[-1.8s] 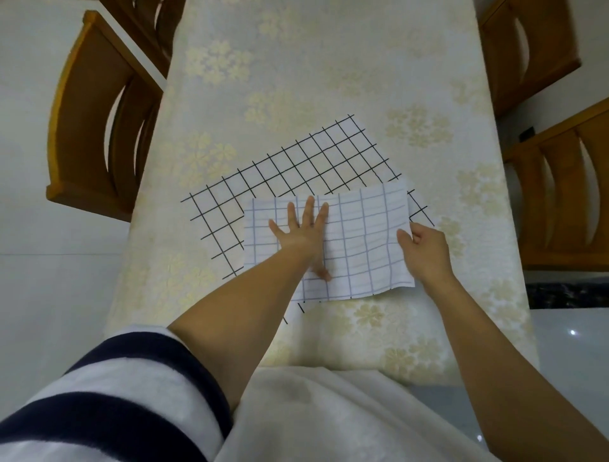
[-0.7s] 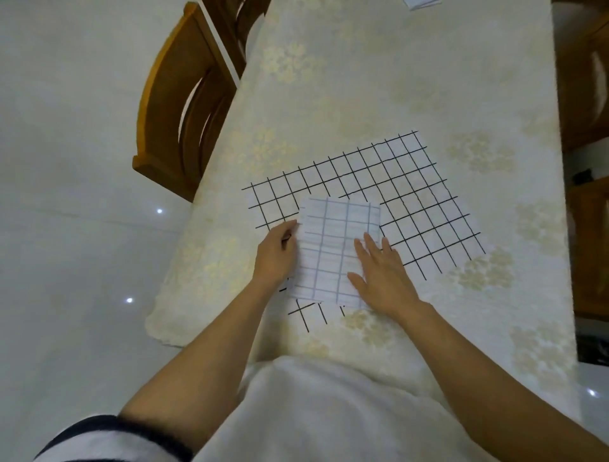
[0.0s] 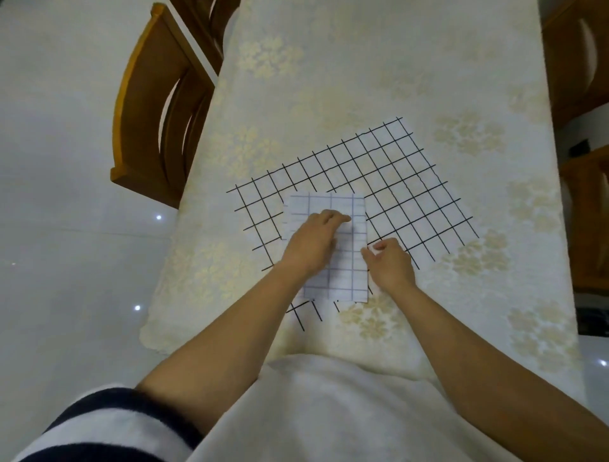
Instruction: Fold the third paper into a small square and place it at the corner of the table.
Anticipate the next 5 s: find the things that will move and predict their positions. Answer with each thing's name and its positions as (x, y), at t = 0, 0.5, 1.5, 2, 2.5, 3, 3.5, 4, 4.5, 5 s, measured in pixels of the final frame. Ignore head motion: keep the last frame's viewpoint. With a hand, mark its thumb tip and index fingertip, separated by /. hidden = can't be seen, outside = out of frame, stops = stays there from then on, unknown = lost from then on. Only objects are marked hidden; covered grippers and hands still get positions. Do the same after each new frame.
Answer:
folded white paper with pale blue grid: (328, 248) (337, 253) (365, 263) (364, 262) (363, 263) (366, 263) (367, 261) (366, 268) stops
left hand: (328, 238)/(345, 216) (370, 233)/(372, 229) (324, 218)/(318, 220) (345, 250)/(340, 222) (355, 257)/(350, 225) (326, 246)/(319, 214) (339, 247)/(328, 216) (364, 284)/(365, 226) (362, 300)/(360, 222) (359, 306)/(358, 227)
right hand: (363, 248)/(374, 249) (375, 250)/(380, 243) (416, 226)/(418, 217) (365, 258)/(373, 230) (354, 257)/(365, 226) (381, 257)/(394, 230) (383, 253)/(398, 226) (384, 230)/(401, 227) (411, 264)/(417, 280) (411, 258)/(413, 274)

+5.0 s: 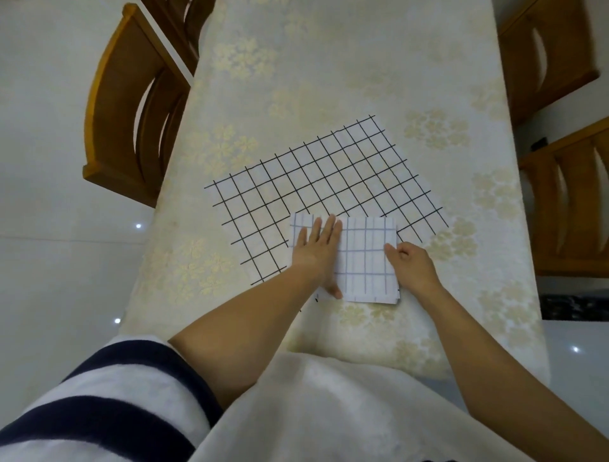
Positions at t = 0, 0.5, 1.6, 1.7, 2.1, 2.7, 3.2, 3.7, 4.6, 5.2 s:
folded white paper with pale blue grid: (344, 258) (339, 255) (313, 252) (313, 252) (315, 260) (343, 263) stops
left hand: (339, 295)/(334, 219) (336, 279)/(330, 217) (315, 235)/(323, 210) (319, 232)/(331, 204) (335, 213)/(333, 205) (308, 230)/(306, 240) (324, 267)/(329, 235) (306, 259)/(301, 231) (304, 255)/(303, 225) (301, 265)/(299, 237)
right hand: (385, 246)/(388, 261) (374, 242)/(374, 251) (333, 254)/(340, 264) (330, 256)/(341, 266) (332, 260)/(343, 261) (363, 235)/(367, 239) (329, 265)/(334, 232) (363, 260)/(377, 232) (352, 263)/(363, 233) (356, 269)/(367, 238)

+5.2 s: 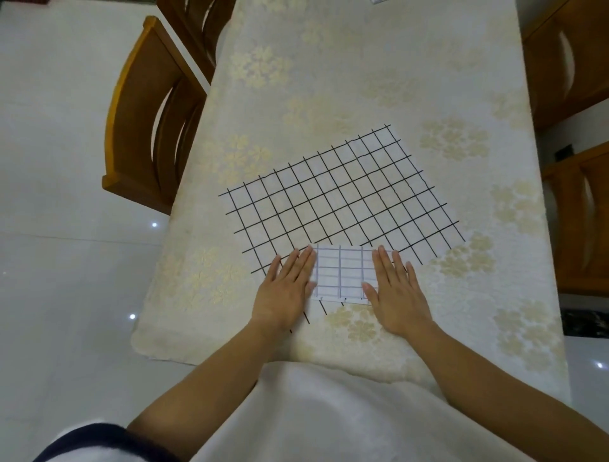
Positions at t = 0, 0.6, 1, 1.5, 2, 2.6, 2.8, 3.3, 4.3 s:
folded white paper with pale blue grid: (350, 274) (349, 275) (353, 276) (356, 280) (244, 364) outside outside outside outside
left hand: (311, 277)/(310, 249) (324, 276)/(323, 248) (340, 271)/(339, 238) (333, 251)/(325, 248) (188, 371)/(195, 351) outside outside outside outside
right hand: (367, 283)/(380, 251) (359, 277)/(372, 249) (358, 260)/(369, 249) (380, 271)/(386, 269) (276, 337)/(282, 336) (34, 367)/(52, 354) outside outside outside

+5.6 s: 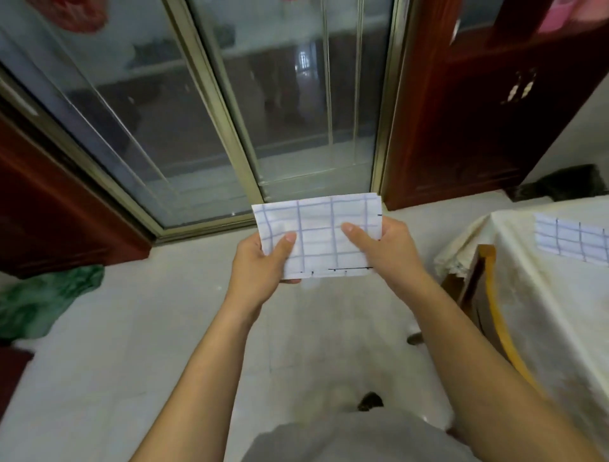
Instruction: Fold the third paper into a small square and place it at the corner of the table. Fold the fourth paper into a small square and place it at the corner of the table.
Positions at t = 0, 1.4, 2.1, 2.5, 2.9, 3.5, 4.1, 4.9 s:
folded white paper with pale blue grid: (319, 237) (491, 45) outside outside outside outside outside outside
left hand: (290, 238)/(297, 234) (479, 40)/(481, 41) outside outside outside outside outside outside
right hand: (346, 227)/(344, 221) (507, 51)/(510, 49) outside outside outside outside outside outside

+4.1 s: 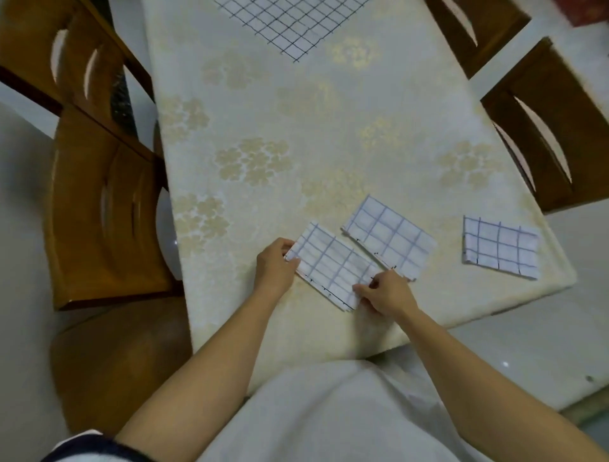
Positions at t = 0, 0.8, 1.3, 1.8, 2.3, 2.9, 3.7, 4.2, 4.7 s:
left hand: (295, 259)/(294, 248) (330, 273)/(316, 227) outside outside outside outside outside outside outside
right hand: (356, 284)/(373, 301) (362, 298)/(370, 257) outside outside outside outside outside outside outside

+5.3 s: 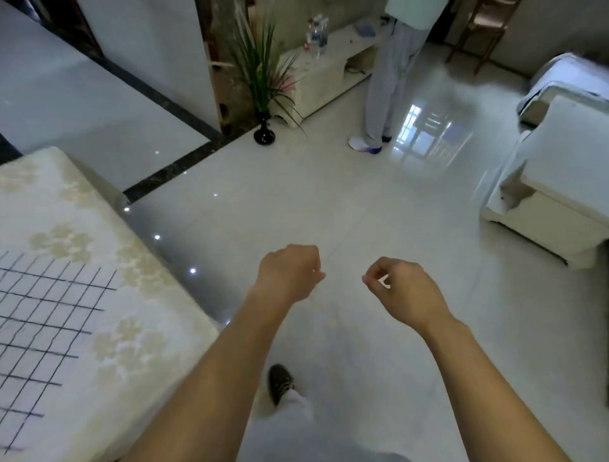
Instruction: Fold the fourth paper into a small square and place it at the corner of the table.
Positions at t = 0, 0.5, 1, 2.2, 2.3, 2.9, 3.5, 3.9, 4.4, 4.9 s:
white paper with black grid: (40, 333) (40, 333) (40, 333) outside outside (8, 318) (14, 323) (15, 325) (23, 322) (3, 309)
left hand: (322, 270)/(313, 266) (248, 183)/(240, 183) (168, 140)/(159, 145) (60, 274)/(20, 325) (71, 277)/(20, 326) (9, 294)/outside outside outside (4, 295)/outside (19, 288)/outside
right hand: (365, 275)/(368, 278) (277, 171)/(279, 175) (190, 114)/(190, 118) (34, 272)/outside (28, 282)/outside (10, 297)/outside outside outside outside outside

